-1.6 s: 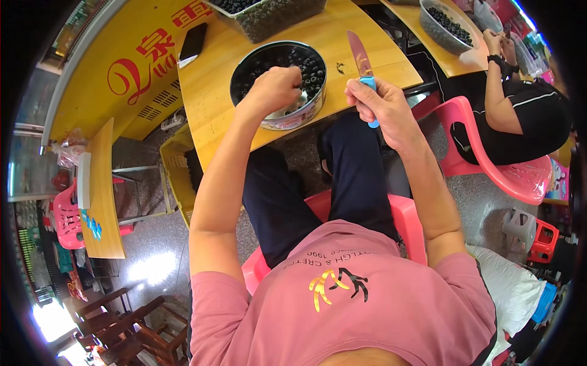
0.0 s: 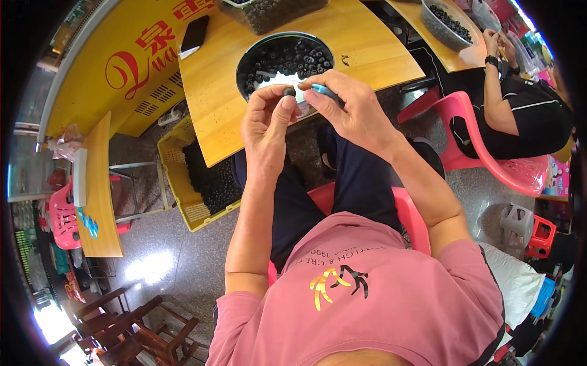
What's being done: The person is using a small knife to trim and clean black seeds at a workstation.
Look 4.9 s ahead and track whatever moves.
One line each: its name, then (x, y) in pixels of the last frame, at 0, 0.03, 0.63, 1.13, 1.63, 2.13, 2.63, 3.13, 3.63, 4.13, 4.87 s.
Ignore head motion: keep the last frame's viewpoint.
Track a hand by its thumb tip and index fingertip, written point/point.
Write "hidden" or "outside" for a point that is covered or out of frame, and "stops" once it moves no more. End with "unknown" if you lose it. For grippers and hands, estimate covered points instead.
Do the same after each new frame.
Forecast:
small knife with blue handle: (307, 88) (307, 89) (301, 90) (309, 71) (313, 68) (311, 87) (301, 97) (324, 66) (355, 58) (353, 70) (342, 74)
black seed: (289, 92) (290, 92) (291, 89) (293, 91) (292, 95) (283, 92) (286, 100) (303, 92) (180, 101) hidden hidden
left hand: (289, 98)/(287, 89) (289, 98)/(287, 89) (289, 97)/(292, 85) (292, 98)/(288, 89) (293, 104)/(286, 94) (283, 99)/(278, 89) (287, 102)/(284, 93) (303, 100)/(296, 89) (189, 107)/(178, 102) (255, 64)/(255, 58) (266, 75)/(269, 67)
right hand: (310, 91)/(308, 81) (311, 94)/(309, 82) (315, 94)/(313, 81) (308, 86)/(306, 88) (303, 86)/(299, 89) (309, 90)/(311, 86) (314, 98)/(312, 87) (311, 81)/(308, 86) (340, 68)/(339, 75) (341, 77)/(343, 87) (330, 83)/(331, 92)

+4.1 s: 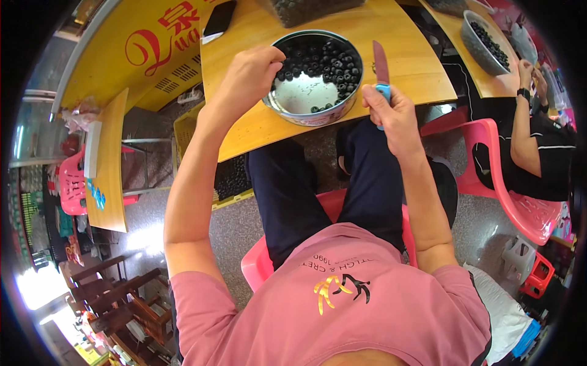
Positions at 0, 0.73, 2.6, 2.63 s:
small knife with blue handle: (382, 83) (370, 87) (504, 219) (505, 214)
left hand: (277, 62)/(278, 55) (290, 72)/(294, 64) (164, 356)/(184, 349) (173, 358)/(194, 352)
right hand: (368, 89)/(369, 100) (356, 97)/(355, 105) outside outside

